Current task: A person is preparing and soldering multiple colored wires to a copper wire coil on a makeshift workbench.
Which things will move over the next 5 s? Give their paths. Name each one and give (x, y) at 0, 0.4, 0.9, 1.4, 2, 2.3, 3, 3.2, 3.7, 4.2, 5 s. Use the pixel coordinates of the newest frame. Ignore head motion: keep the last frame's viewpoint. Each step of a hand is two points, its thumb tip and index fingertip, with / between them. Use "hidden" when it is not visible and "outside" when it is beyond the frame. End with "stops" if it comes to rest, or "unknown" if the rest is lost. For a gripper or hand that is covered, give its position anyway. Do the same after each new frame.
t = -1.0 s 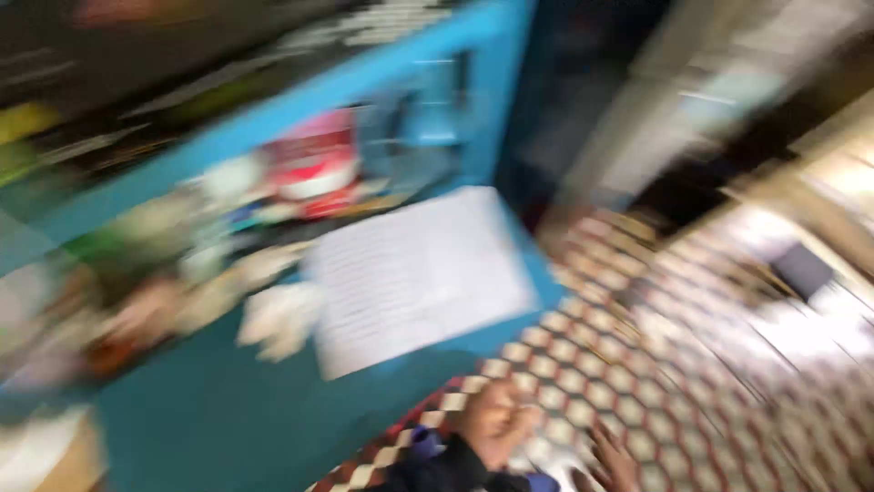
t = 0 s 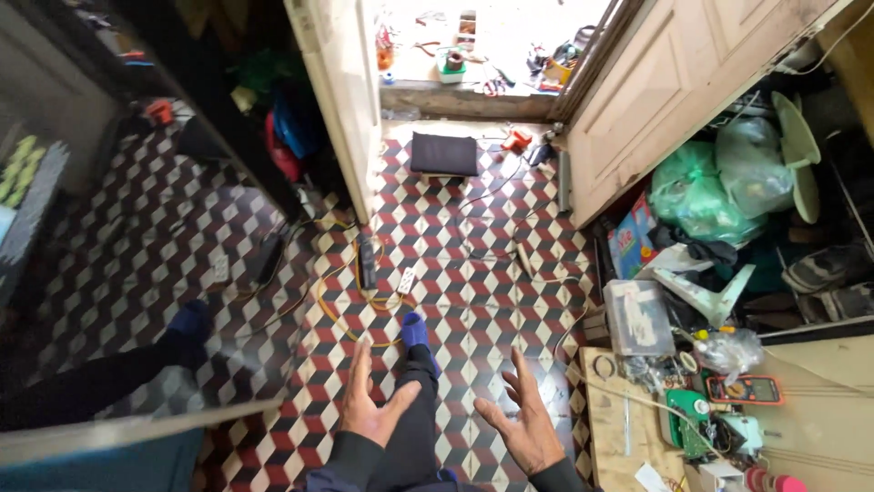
left hand: (415, 381)/(367, 339) (406, 227)/(368, 205) (373, 134)/(369, 132) (396, 67)/(404, 64) outside outside outside outside outside outside outside
right hand: (479, 394)/(517, 346) (480, 231)/(517, 205) (480, 125)/(512, 113) (506, 40)/(531, 48) outside outside outside outside outside outside outside

